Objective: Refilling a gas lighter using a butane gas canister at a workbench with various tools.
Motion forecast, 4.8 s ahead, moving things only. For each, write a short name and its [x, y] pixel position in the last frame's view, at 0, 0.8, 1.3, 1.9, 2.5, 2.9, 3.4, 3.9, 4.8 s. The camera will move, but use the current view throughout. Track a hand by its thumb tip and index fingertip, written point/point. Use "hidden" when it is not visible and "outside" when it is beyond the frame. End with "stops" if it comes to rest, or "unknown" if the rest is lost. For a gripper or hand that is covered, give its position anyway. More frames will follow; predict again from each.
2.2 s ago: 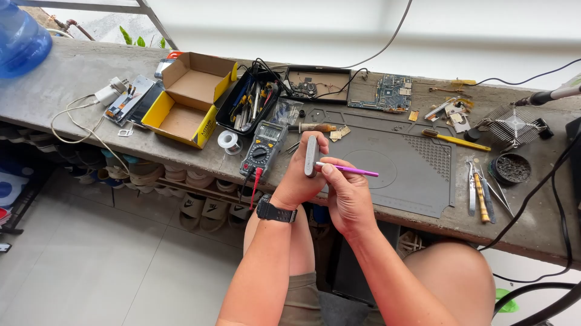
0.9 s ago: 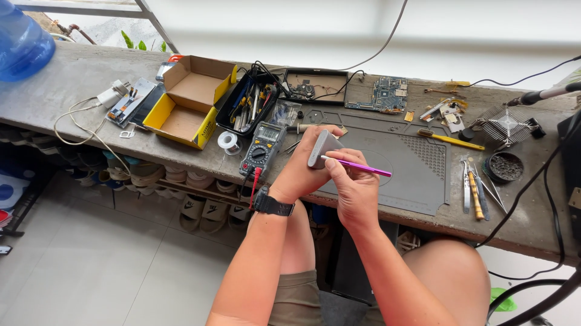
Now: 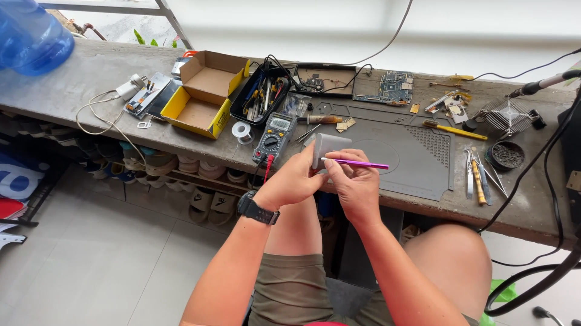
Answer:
silver power bank: [329, 149] [347, 154] [340, 148] [356, 150] [370, 149] [364, 150] [383, 153] [372, 150] [377, 142]
purple craft knife: [357, 163] [390, 159] [388, 148] [402, 145] [397, 149] [409, 141] [409, 151] [425, 141] [431, 141]
left hand: [328, 174]/[331, 133] [344, 174]/[354, 132] [351, 167]/[339, 133] [358, 167]/[352, 132] [365, 165]/[364, 129] [362, 167]/[359, 127] [375, 169]/[379, 130] [365, 168]/[372, 128] [376, 160]/[376, 122]
right hand: [326, 162]/[329, 155] [356, 158]/[357, 151] [353, 148]/[353, 141] [372, 151]/[370, 145] [379, 146]/[376, 144] [376, 149]/[373, 143] [393, 150]/[391, 147] [387, 148]/[386, 141] [396, 144]/[396, 139]

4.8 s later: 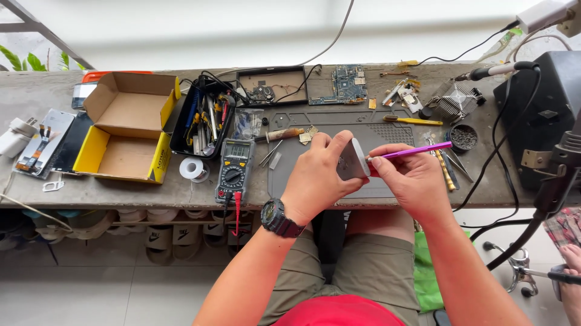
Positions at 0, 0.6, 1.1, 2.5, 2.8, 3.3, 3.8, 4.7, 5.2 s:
silver power bank: [355, 159] [358, 162] [351, 165] [341, 168] [335, 166] [335, 168] [334, 169] [318, 166] [312, 169]
purple craft knife: [411, 151] [410, 153] [406, 155] [377, 184] [378, 181] [388, 157] [384, 169] [370, 162] [360, 169]
left hand: [358, 179]/[349, 138] [361, 180]/[351, 141] [355, 185]/[346, 143] [347, 187]/[338, 144] [342, 186]/[331, 143] [341, 188]/[333, 144] [337, 189]/[336, 142] [330, 191]/[324, 142] [318, 196]/[314, 146]
right hand: [375, 159]/[373, 153] [376, 163]/[372, 157] [370, 166]/[366, 159] [354, 173]/[349, 169] [351, 171]/[347, 166] [352, 166]/[350, 159] [346, 172]/[345, 166] [330, 166]/[329, 158] [318, 171]/[316, 163]

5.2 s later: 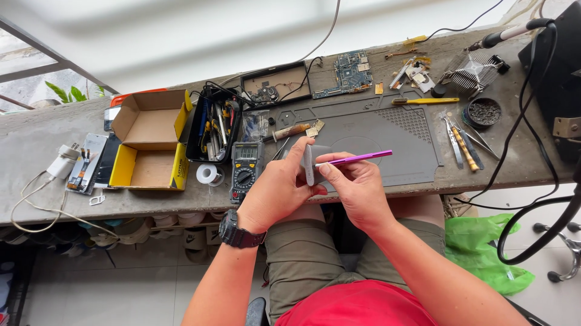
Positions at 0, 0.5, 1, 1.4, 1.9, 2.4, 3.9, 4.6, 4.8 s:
silver power bank: [313, 163] [318, 163] [320, 162] [318, 162] [310, 164] [302, 170] [337, 155] [338, 140] [344, 137]
purple craft knife: [357, 158] [352, 167] [347, 173] [340, 179] [331, 179] [339, 182] [379, 139] stops
thin metal pry tool: [453, 142] [453, 142] [453, 142] [453, 142] [453, 142] [453, 142] [445, 134] [424, 137] [389, 155]
left hand: [322, 190]/[314, 140] [300, 174]/[314, 147] [300, 176]/[311, 152] [298, 182]/[305, 162] [288, 181]/[298, 162] [277, 181]/[284, 164] [307, 166]/[319, 147] [309, 165]/[308, 155] [318, 167]/[313, 153]
right hand: [317, 165]/[315, 158] [313, 174]/[309, 168] [311, 179]/[306, 172] [303, 185]/[300, 178] [297, 186]/[294, 179] [306, 184]/[302, 178] [449, 150]/[453, 143] [427, 151]/[421, 140] [379, 166]/[380, 159]

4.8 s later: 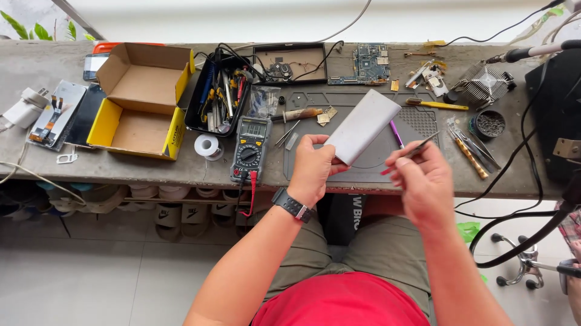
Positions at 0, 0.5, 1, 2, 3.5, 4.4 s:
silver power bank: [362, 127] [364, 128] [363, 130] [354, 132] [354, 134] [359, 141]
thin metal pry tool: [415, 150] [375, 164] [368, 165] [355, 142] [357, 151] [377, 154]
left hand: [331, 154]/[326, 139] [338, 155]/[338, 138] [339, 155]/[339, 137] [333, 158]/[332, 143] [335, 160]/[335, 145] [347, 169]/[336, 140]
right hand: [400, 160]/[402, 154] [359, 163]/[360, 161] [352, 161]/[352, 160] [341, 153]/[340, 152] [345, 158]/[342, 159] [350, 160]/[352, 154]

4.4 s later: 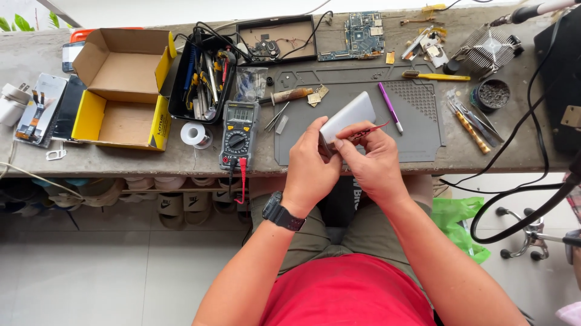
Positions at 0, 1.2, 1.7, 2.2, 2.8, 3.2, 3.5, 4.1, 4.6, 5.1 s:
thin metal pry tool: [366, 132] [352, 142] [352, 146] [349, 177] [340, 170] [342, 145] [345, 137] [345, 169] [350, 138] [347, 137]
left hand: [336, 149]/[324, 120] [313, 159]/[321, 129] [317, 156]/[325, 128] [314, 153]/[319, 130] [311, 154]/[313, 131] [314, 153]/[317, 129] [317, 154]/[319, 129] [315, 155]/[317, 132] [318, 155]/[321, 131] [321, 153]/[321, 131]
right hand: [338, 140]/[340, 134] [328, 153]/[329, 148] [329, 154]/[331, 150] [328, 165]/[326, 163] [330, 156]/[328, 156] [326, 153]/[328, 151] [329, 155]/[327, 149] [327, 162]/[324, 161] [325, 155]/[326, 150] [328, 153]/[331, 148]

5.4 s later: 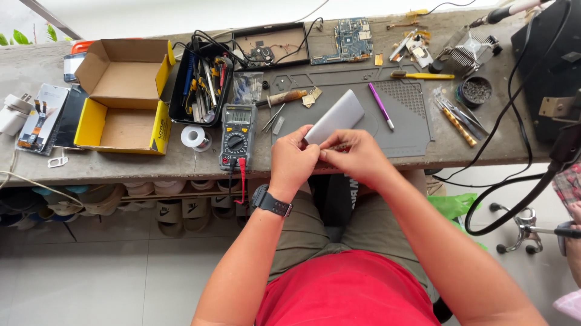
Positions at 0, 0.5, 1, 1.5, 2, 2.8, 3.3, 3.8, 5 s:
silver power bank: [334, 118] [338, 122] [343, 123] [345, 124] [345, 121] [345, 127] [339, 124] [337, 126] [346, 127]
thin metal pry tool: [338, 146] [332, 159] [327, 159] hidden hidden hidden [322, 159] [320, 157] hidden
left hand: [312, 148]/[312, 127] [314, 156]/[319, 130] [326, 145]/[330, 129] [327, 147]/[329, 129] [323, 142]/[327, 127] [324, 143]/[327, 128] [313, 141]/[318, 127] [304, 134]/[313, 126] [313, 157]/[320, 135]
right hand: [320, 153]/[321, 147] [348, 162]/[346, 163] [341, 164]/[339, 169] [341, 168]/[337, 170] [337, 157]/[335, 162] [337, 168]/[339, 171] [335, 166]/[337, 171] [333, 166]/[330, 166] [337, 143]/[332, 142]

